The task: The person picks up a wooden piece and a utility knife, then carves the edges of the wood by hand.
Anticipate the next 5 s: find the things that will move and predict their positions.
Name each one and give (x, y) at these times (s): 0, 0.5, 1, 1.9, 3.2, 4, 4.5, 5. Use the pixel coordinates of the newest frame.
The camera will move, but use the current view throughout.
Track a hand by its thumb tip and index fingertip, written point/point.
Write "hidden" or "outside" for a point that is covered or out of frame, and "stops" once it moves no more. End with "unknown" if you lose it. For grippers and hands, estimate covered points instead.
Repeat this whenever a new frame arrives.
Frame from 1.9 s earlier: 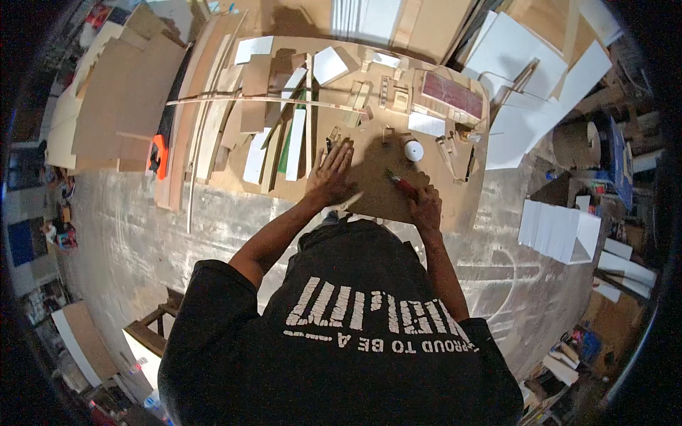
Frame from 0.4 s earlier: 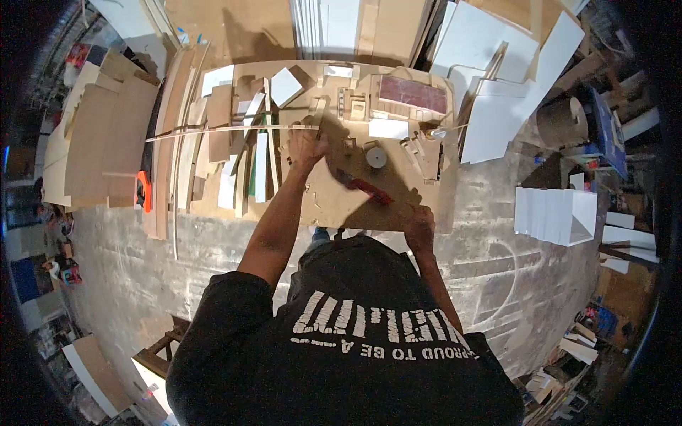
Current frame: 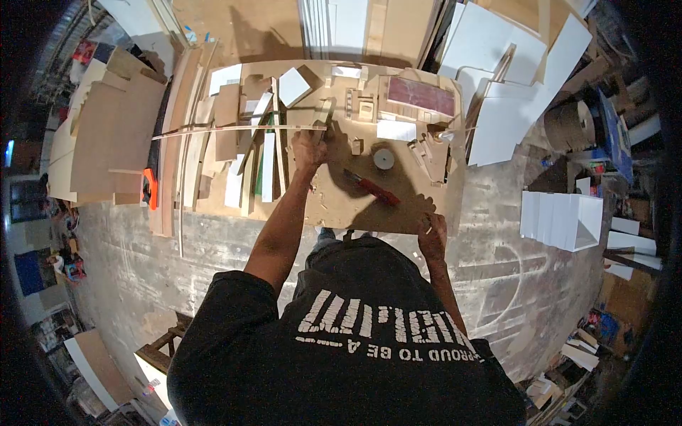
left hand: (322, 143)/(315, 128) (321, 145)/(309, 136) (323, 145)/(326, 124) (309, 132)/(307, 129) (317, 135)/(310, 136) (315, 145)/(315, 135) (316, 141)/(314, 136) (329, 138)/(313, 141)
right hand: (421, 223)/(427, 212) (418, 218)/(422, 208) (423, 224)/(429, 217) (421, 224)/(426, 217) (418, 230)/(422, 225) (411, 223)/(416, 217) (405, 227)/(411, 222) (398, 236)/(404, 231)

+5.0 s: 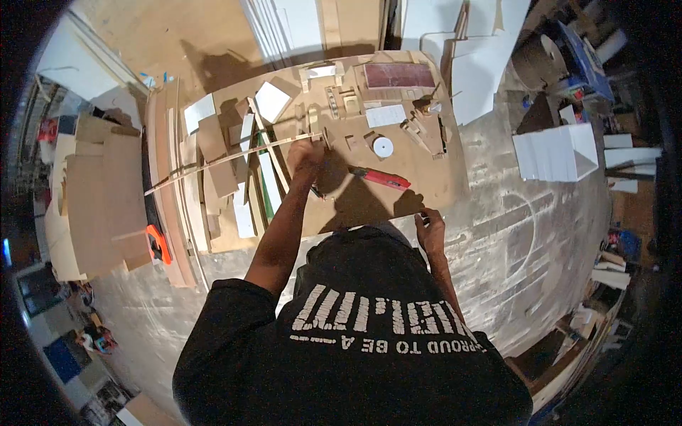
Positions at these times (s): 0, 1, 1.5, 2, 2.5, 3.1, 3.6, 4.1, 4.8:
red utility knife: (383, 178) (375, 175) (373, 166) (384, 168) (380, 195) (376, 193) (380, 193) (386, 201) (387, 195)
short pale wooden piece: (315, 128) (322, 154) (350, 195) (360, 169) (366, 167) (371, 174) (375, 174) (381, 179) (380, 177)
left hand: (324, 141)/(308, 149) (326, 170)/(315, 175) (357, 196)/(356, 193) (353, 174)/(353, 164) (355, 175)/(353, 169) (364, 180)/(364, 178) (372, 180)/(369, 182) (379, 189)/(376, 189) (378, 183)/(375, 185)
right hand: (417, 216)/(422, 210) (384, 188)/(380, 172) (362, 183)/(361, 177) (380, 175)/(379, 165) (385, 202)/(379, 195) (379, 207)/(379, 196) (382, 203)/(385, 197) (388, 212)/(392, 212) (389, 205)/(392, 208)

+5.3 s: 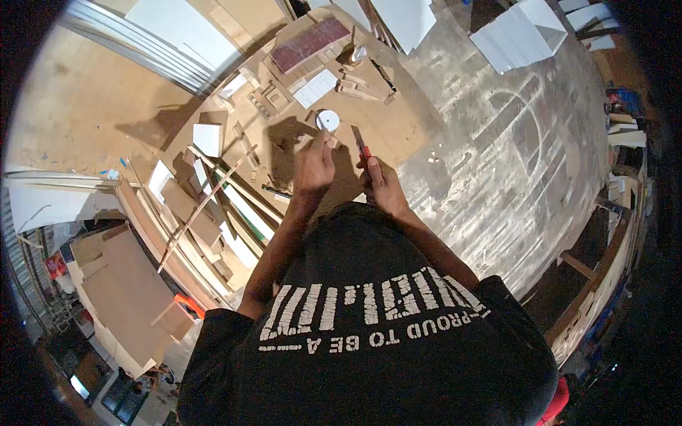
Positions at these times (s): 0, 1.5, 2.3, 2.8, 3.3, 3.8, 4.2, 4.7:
red utility knife: (363, 149) (352, 158) (376, 147) (363, 176) (355, 172) (356, 172) (358, 170) (361, 168)
short pale wooden piece: (323, 134) (329, 146) (357, 147) (344, 172) (343, 161) stops
left hand: (328, 143)/(325, 129) (339, 152)/(337, 141) (352, 146)/(350, 139) (341, 157)/(350, 166) (330, 150)/(344, 159) (341, 157)/(343, 161) stops
right hand: (369, 159)/(361, 166) (357, 180)/(361, 170) (355, 166)/(361, 164) (368, 183)/(370, 175) (359, 178)/(363, 167) (362, 179)/(364, 167) (363, 176)/(366, 168) (366, 172)/(369, 164)

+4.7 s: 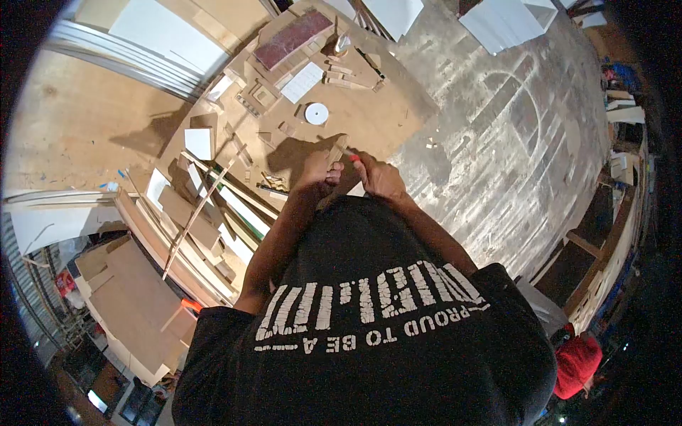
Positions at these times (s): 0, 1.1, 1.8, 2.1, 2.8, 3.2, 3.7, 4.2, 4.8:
red utility knife: (353, 159) (371, 125) (349, 163) (349, 160) (351, 156) (350, 154) (354, 153) (359, 148) (356, 148)
right hand: (358, 162)/(362, 154) (359, 132)/(360, 128) (353, 169)/(353, 158) (354, 167)/(354, 157) (355, 161)/(359, 157) (352, 159)/(354, 154) (355, 159)/(359, 158) (361, 157)/(365, 156) (358, 152)/(362, 154)

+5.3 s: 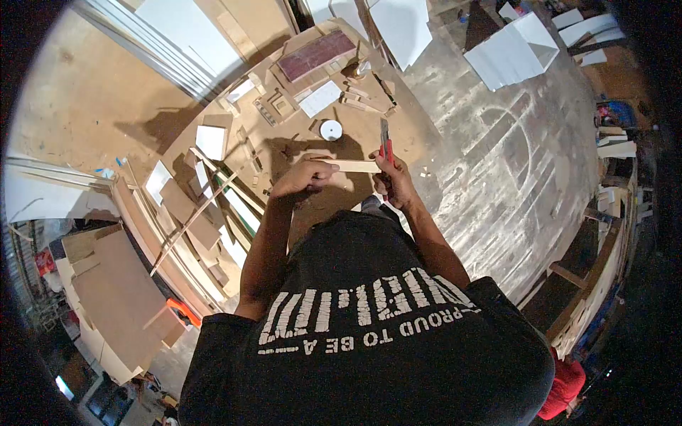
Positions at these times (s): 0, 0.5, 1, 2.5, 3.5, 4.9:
red utility knife: (386, 145) (388, 165) (363, 178) (370, 166) (383, 158) (351, 169)
short pale wooden piece: (354, 166) (364, 160) (352, 169) (355, 175) (341, 173) (332, 162)
left hand: (336, 166)/(335, 171) (359, 164)/(359, 167) (346, 168)/(352, 169) (355, 177)/(356, 170) (324, 185)/(323, 168) (340, 171)/(340, 176)
right hand: (377, 156)/(373, 160) (368, 178)/(370, 179) (366, 182)/(367, 176) (371, 170)/(381, 172) (363, 172)/(366, 168) (354, 177)/(359, 163)

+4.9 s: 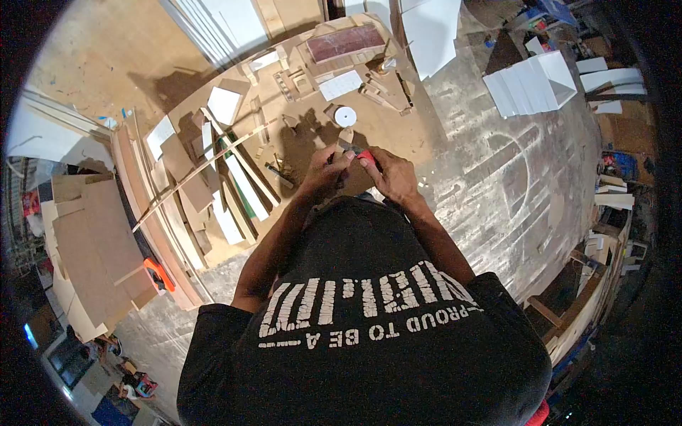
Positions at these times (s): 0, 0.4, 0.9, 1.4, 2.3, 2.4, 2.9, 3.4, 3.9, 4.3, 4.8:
red utility knife: (361, 154) (364, 154) (370, 151) (357, 158) (378, 140) (383, 136) (358, 152) (358, 149) (358, 147) (357, 145) (357, 140)
left hand: (351, 154)/(349, 160) (354, 156)/(352, 160) (347, 157)/(353, 157) (350, 157)/(349, 155) (355, 153)/(356, 153) (350, 151)/(351, 158) (350, 154)/(352, 153) (348, 151)/(350, 151) (349, 146)/(346, 147) (349, 146)/(339, 139) (347, 138)/(336, 129)
right hand: (363, 162)/(370, 151) (368, 161)/(375, 153) (373, 157)/(379, 153) (360, 165)/(368, 160) (379, 146)/(387, 144) (381, 143)/(388, 141) (362, 158)/(372, 155) (362, 156)/(373, 154) (362, 155)/(372, 150) (360, 153)/(373, 153) (359, 147)/(371, 148)

